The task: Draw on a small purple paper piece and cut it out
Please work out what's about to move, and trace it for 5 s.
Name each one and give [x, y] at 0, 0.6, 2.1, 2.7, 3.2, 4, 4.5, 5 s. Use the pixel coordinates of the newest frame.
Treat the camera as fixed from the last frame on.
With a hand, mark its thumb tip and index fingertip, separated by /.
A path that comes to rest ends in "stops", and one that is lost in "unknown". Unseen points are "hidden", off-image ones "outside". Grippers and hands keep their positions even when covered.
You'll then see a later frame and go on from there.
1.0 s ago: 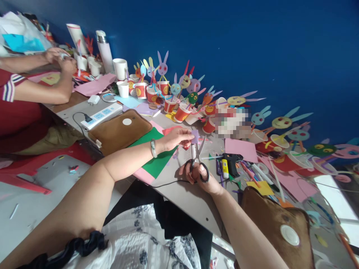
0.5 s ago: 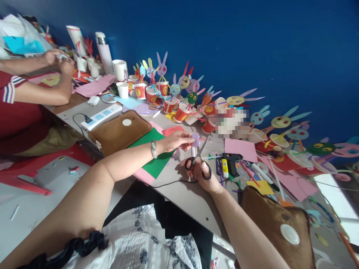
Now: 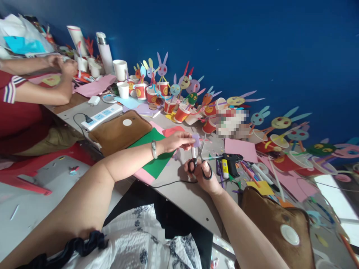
black-handled scissors: [199, 158] [198, 158] [213, 156] [214, 156] [212, 157] [207, 161] [202, 162] [202, 163]
small purple paper piece: [196, 140] [196, 139] [198, 152] [198, 153] [197, 154] [196, 155] [197, 157] [198, 157]
left hand: [198, 140]/[192, 144] [198, 139]/[191, 142] [202, 154]/[193, 155] [199, 155]/[192, 156] [197, 156]/[188, 157] [198, 157]/[193, 160] [195, 152]/[196, 159] [203, 157]/[195, 159]
right hand: [205, 160]/[193, 170] [199, 160]/[195, 172] [197, 155]/[198, 158] [198, 156]/[198, 159] [197, 158]/[198, 160] [201, 159]/[199, 161] stops

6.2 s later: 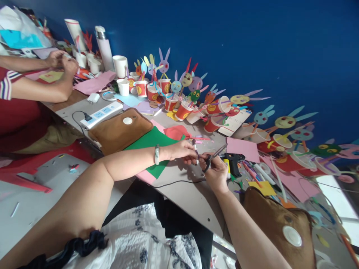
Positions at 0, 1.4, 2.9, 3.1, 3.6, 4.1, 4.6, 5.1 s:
black-handled scissors: [212, 158] [209, 158] hidden [220, 155] [222, 156] [221, 156] [220, 156] [224, 156]
left hand: [198, 155]/[197, 159] [196, 151]/[197, 156] [206, 156]/[201, 152] [206, 157]/[202, 152] [203, 156]/[202, 148] [204, 158]/[200, 154] stops

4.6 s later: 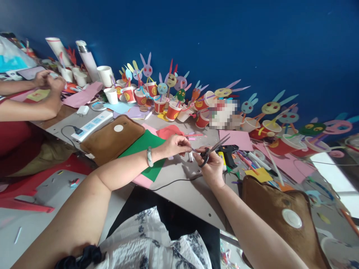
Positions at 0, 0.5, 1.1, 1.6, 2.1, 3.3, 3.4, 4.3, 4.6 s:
black-handled scissors: [211, 150] [215, 150] [216, 149] [220, 150] stops
right hand: [193, 154]/[196, 150] [195, 152]/[196, 153] [196, 153]/[197, 152] [198, 153]/[199, 154] stops

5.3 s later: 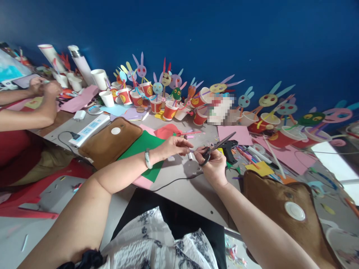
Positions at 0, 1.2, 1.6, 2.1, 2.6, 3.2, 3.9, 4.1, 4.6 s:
black-handled scissors: [213, 149] [208, 147] [223, 142] [209, 146] [216, 144] [211, 145] [207, 147] stops
left hand: [194, 152]/[192, 147] [194, 157]/[187, 157] [193, 152]/[186, 155] [197, 153]/[188, 155] [193, 150]/[187, 151] [196, 153]/[189, 154] [192, 147]/[188, 148] [192, 144]/[187, 148] [195, 147]/[188, 151]
right hand: [194, 153]/[198, 154] [190, 153]/[196, 153] [203, 145]/[207, 145] [191, 150]/[195, 153] [198, 147]/[199, 151] [193, 151]/[195, 153] stops

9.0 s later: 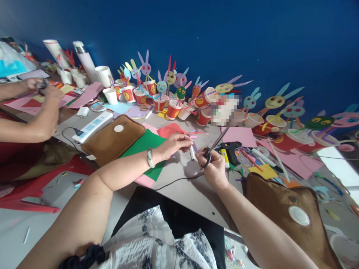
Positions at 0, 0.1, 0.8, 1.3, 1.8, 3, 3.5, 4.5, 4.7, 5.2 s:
black-handled scissors: [211, 149] [212, 149] [211, 149] [200, 154] [202, 155] [209, 149] [210, 149] [196, 155] [192, 157] [192, 157]
small purple paper piece: [195, 147] [195, 147] [194, 148] [196, 151] [194, 152] [195, 151] [194, 150] [184, 127] stops
left hand: [196, 142]/[191, 145] [196, 140]/[192, 145] [193, 137]/[188, 141] [201, 147]/[191, 153] [198, 146]/[189, 150] [200, 151]/[190, 151] [198, 143]/[191, 146] [184, 125]/[181, 130] stops
right hand: [194, 156]/[198, 157] [194, 156]/[198, 157] [194, 155]/[199, 157] [196, 156]/[201, 163] [196, 154]/[199, 159] [193, 153]/[195, 155] [195, 152]/[197, 156] [195, 163]/[189, 169] [193, 165]/[188, 173] [191, 164]/[189, 173]

